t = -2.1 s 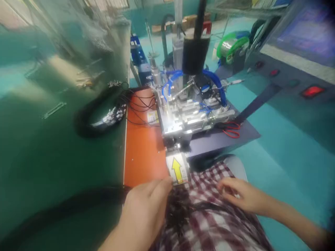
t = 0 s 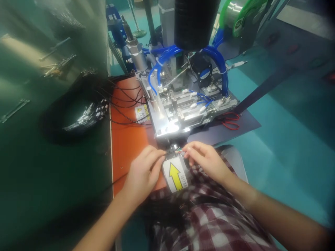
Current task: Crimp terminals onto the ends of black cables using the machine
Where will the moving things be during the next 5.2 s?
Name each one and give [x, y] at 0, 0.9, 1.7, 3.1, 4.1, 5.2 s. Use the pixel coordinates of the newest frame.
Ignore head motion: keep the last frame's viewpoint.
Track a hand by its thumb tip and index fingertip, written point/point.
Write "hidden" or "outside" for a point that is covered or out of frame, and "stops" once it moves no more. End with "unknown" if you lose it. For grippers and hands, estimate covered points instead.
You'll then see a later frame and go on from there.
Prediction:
right hand: [186, 149]/[184, 155] [180, 149]/[182, 153] [188, 144]/[191, 150] [179, 149]/[180, 152] [179, 146]/[181, 150] [181, 145]/[181, 147]

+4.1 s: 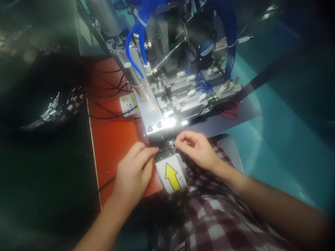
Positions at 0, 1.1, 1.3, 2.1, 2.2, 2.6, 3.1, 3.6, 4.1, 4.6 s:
right hand: [176, 144]/[178, 148] [177, 142]/[178, 144] [174, 142]/[175, 145] [179, 142]/[179, 144] [176, 145]/[177, 147] [174, 143]/[177, 147] [183, 145]/[180, 144] [179, 144]/[178, 145] [176, 142]/[178, 146] [178, 140]/[179, 143]

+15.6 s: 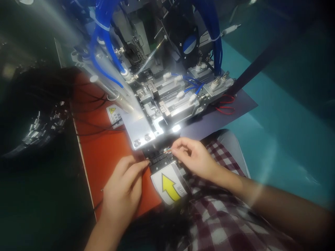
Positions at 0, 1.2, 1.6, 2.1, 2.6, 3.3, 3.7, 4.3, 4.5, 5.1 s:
black cable with stripped wire ends: [156, 159] [161, 181] [166, 186] [171, 190] [168, 185] [167, 178] [166, 176] [160, 164] [158, 160] [159, 158]
left hand: [138, 170]/[148, 164] [159, 188]/[162, 175] [175, 192]/[175, 193] [175, 193]/[173, 191] [168, 183]/[168, 188] [169, 177]/[169, 183] [165, 178]/[164, 182] [158, 168]/[154, 162] [148, 168]/[154, 166] [146, 165]/[154, 161]
right hand: [172, 151]/[173, 154] [167, 171]/[170, 178] [173, 183]/[177, 183] [174, 194]/[185, 203] [173, 188]/[184, 196] [172, 176]/[178, 182] [171, 172]/[177, 179] [168, 159]/[171, 164] [169, 151]/[170, 156] [169, 153]/[171, 156]

